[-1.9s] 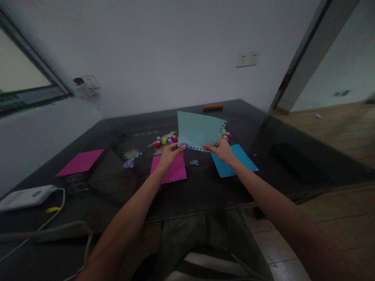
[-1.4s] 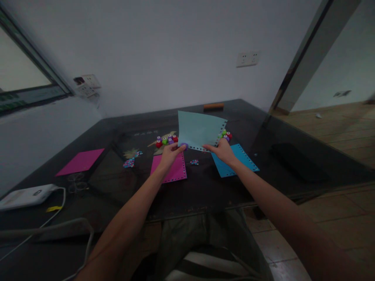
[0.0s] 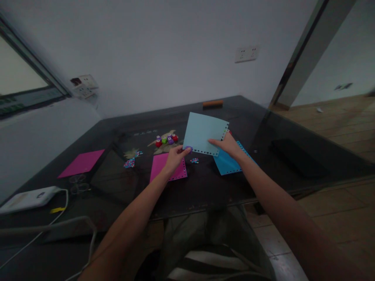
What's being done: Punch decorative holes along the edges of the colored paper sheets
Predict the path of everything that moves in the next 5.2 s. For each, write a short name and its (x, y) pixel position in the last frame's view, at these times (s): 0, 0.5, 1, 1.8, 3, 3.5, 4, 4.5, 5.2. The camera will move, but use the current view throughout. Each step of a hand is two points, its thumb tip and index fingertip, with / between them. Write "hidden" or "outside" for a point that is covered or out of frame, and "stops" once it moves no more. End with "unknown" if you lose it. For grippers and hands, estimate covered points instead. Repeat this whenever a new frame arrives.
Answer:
light blue paper sheet: (205, 133) (204, 133) (207, 132) (209, 130) (210, 129) (213, 126) (229, 114) (239, 111) (241, 110)
small purple craft punch: (189, 149) (187, 148) (191, 151) (190, 157) (184, 159) (183, 156) (185, 153) (186, 150) (187, 148)
left hand: (191, 149)/(191, 151) (190, 149)/(191, 150) (193, 152)/(194, 151) (188, 162)/(198, 153) (184, 161)/(195, 158) (183, 159)/(194, 154) (186, 157)/(192, 148) (189, 151)/(191, 148) (189, 150)/(190, 144)
right hand: (208, 141)/(209, 132) (208, 141)/(209, 131) (211, 139)/(212, 130) (213, 137)/(215, 129) (214, 136)/(215, 129) (216, 133)/(218, 128) (229, 124)/(232, 120) (238, 121)/(243, 116) (238, 121)/(244, 116)

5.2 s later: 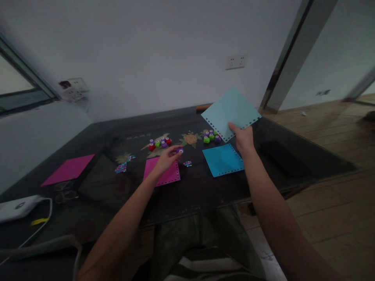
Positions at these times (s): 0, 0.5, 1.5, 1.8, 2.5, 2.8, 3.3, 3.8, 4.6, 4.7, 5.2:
light blue paper sheet: (231, 114) (233, 113) (241, 107) (243, 113) (246, 119) (246, 119) (245, 120) (242, 122) (215, 139) (216, 140) (221, 146)
small purple craft punch: (180, 151) (179, 149) (192, 140) (197, 136) (199, 137) (200, 138) (201, 138) (201, 138) hidden hidden hidden
left hand: (182, 153)/(183, 147) (182, 155)/(182, 146) (194, 142)/(193, 140) (200, 139)/(199, 138) (200, 139)/(200, 138) (200, 139)/(200, 137) (201, 141)/(201, 137) (201, 141)/(200, 135) (202, 154)/(204, 157) (203, 155)/(206, 159) (206, 155)/(206, 164)
right hand: (229, 124)/(234, 120) (231, 123)/(236, 118) (238, 118)/(243, 112) (243, 123)/(246, 119) (245, 128)/(249, 123) (244, 128)/(249, 123) (244, 129)/(248, 125) (242, 130)/(245, 127) (229, 138)/(229, 138) (230, 137)/(231, 137) (234, 138)/(236, 136)

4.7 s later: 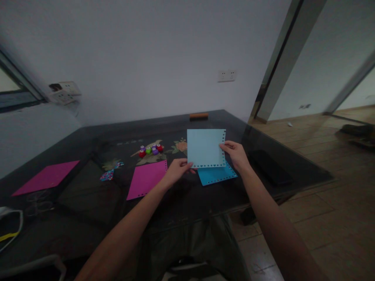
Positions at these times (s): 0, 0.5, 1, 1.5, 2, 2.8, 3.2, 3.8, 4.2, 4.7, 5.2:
light blue paper sheet: (206, 148) (211, 154) (214, 164) (215, 166) stops
left hand: (193, 163)/(195, 167) (195, 164)/(196, 172) (196, 173)/(198, 168) (201, 177)/(200, 168) (201, 178)/(201, 169) (200, 179)/(201, 170) stops
right hand: (219, 145)/(220, 145) (223, 147)/(225, 145) (225, 155)/(224, 152) (224, 158)/(223, 154) (225, 159)/(223, 154) (224, 159)/(223, 155) (224, 158)/(225, 154) (225, 159)/(224, 155) (224, 159)/(224, 155) (224, 159)/(224, 156) (228, 160)/(226, 156)

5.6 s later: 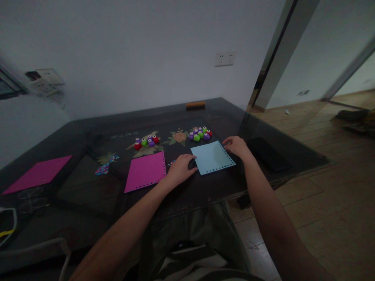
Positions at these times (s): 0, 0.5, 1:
right hand: (226, 149)/(224, 145) (220, 140)/(218, 139) (204, 143)/(201, 145)

